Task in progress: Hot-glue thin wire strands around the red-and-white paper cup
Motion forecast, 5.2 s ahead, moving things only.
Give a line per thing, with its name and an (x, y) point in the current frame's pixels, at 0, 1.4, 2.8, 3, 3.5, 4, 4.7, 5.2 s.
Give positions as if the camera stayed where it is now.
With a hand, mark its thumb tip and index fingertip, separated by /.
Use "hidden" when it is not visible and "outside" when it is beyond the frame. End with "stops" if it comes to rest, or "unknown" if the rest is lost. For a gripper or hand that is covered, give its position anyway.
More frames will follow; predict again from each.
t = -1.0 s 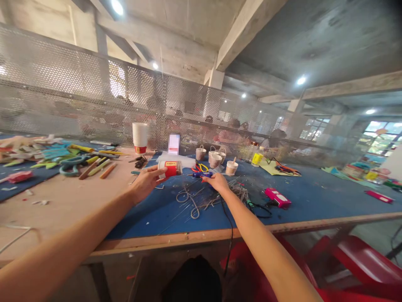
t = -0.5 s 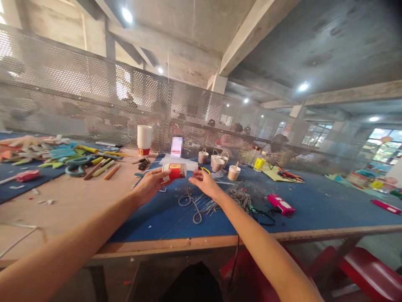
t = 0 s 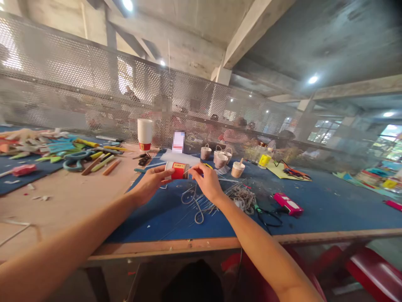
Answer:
right hand: (190, 170)/(191, 173) (190, 167)/(190, 170) (191, 169)/(192, 173) (191, 170)/(193, 174) (190, 170)/(193, 174) (198, 160)/(193, 167) (185, 177)/(189, 165) (190, 172)/(192, 174)

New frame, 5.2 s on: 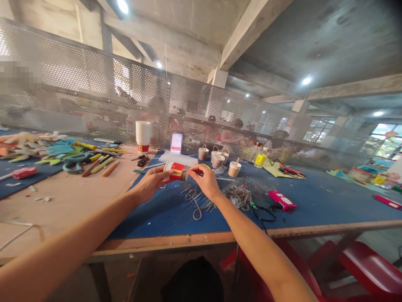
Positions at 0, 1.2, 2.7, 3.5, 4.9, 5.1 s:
red-and-white paper cup: (175, 171) (180, 175) (172, 168) (170, 168) stops
blue hot glue gun: hidden hidden (205, 179) (204, 154) (192, 173) (192, 173)
left hand: (176, 171)/(178, 170) (181, 177)/(185, 175) (172, 168)/(173, 167) stops
right hand: (188, 171)/(189, 173) (189, 170)/(191, 174) (208, 184)/(217, 190) (203, 163)/(202, 164) (189, 180)/(193, 180) (189, 180)/(193, 179)

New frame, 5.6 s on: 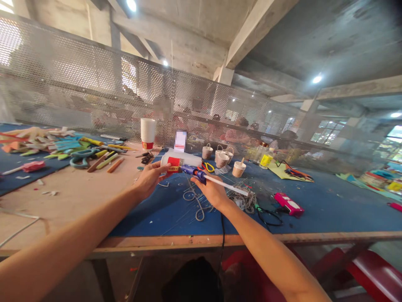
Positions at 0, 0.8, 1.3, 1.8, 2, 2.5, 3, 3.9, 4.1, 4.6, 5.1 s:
blue hot glue gun: (195, 172) (196, 172) (196, 171) (196, 171) (197, 171) (198, 170) (198, 170) (196, 171) (202, 167) (211, 169) (208, 175)
right hand: (192, 179)/(196, 180) (192, 180)/(197, 179) (193, 179)/(197, 177) (194, 178)/(198, 176) (194, 178)/(198, 175) (195, 176)/(199, 173) (196, 176)/(200, 173) (194, 178)/(197, 177) (196, 173)/(199, 181) (207, 173)/(208, 176) (205, 178)/(216, 186)

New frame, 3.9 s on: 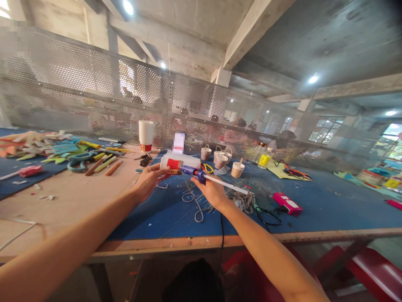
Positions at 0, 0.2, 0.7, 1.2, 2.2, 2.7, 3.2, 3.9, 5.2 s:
red-and-white paper cup: (171, 166) (170, 166) (172, 166) (173, 167) (175, 170) (178, 173) (179, 174) (179, 174) (181, 177)
blue hot glue gun: (195, 173) (201, 168) (210, 170) (207, 176) hidden hidden hidden hidden hidden
left hand: (173, 167)/(173, 167) (172, 166)/(173, 166) (173, 167)/(173, 166) (173, 169)/(173, 167) (178, 171)/(180, 170) (181, 174)/(182, 174) (182, 175)/(183, 174) (181, 176)/(184, 174) (183, 179)/(186, 175)
right hand: (192, 179)/(196, 178) (195, 175)/(198, 182) (206, 174)/(207, 177) (204, 179)/(215, 187) (187, 172)/(189, 175) (188, 168)/(189, 171) (188, 169)/(190, 172) (189, 168)/(191, 172) (191, 171)/(194, 174)

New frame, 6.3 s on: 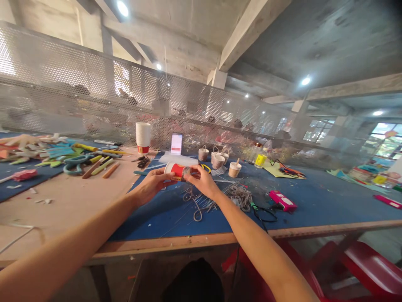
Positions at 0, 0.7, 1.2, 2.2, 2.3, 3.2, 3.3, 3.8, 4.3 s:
red-and-white paper cup: (177, 172) (175, 172) (172, 171) (170, 170) (171, 171) (178, 165) (181, 165) (175, 164) (174, 164)
blue hot glue gun: hidden hidden hidden (211, 164) (211, 162) (205, 158) (205, 161) (200, 166) (195, 171)
left hand: (176, 173)/(178, 172) (175, 172)/(176, 171) (173, 170)/(173, 170) (172, 172)/(172, 170) (173, 173)/(171, 171) (181, 165)/(180, 165) (183, 166)/(182, 166) (178, 167)/(177, 166) (177, 166)/(177, 165)
right hand: (184, 177)/(187, 169) (184, 180)/(188, 168) (190, 175)/(190, 176) (213, 168)/(212, 173) (211, 167)/(210, 170) (200, 165)/(199, 166) (200, 166)/(198, 167) (194, 171)/(196, 175) (192, 176)/(195, 175)

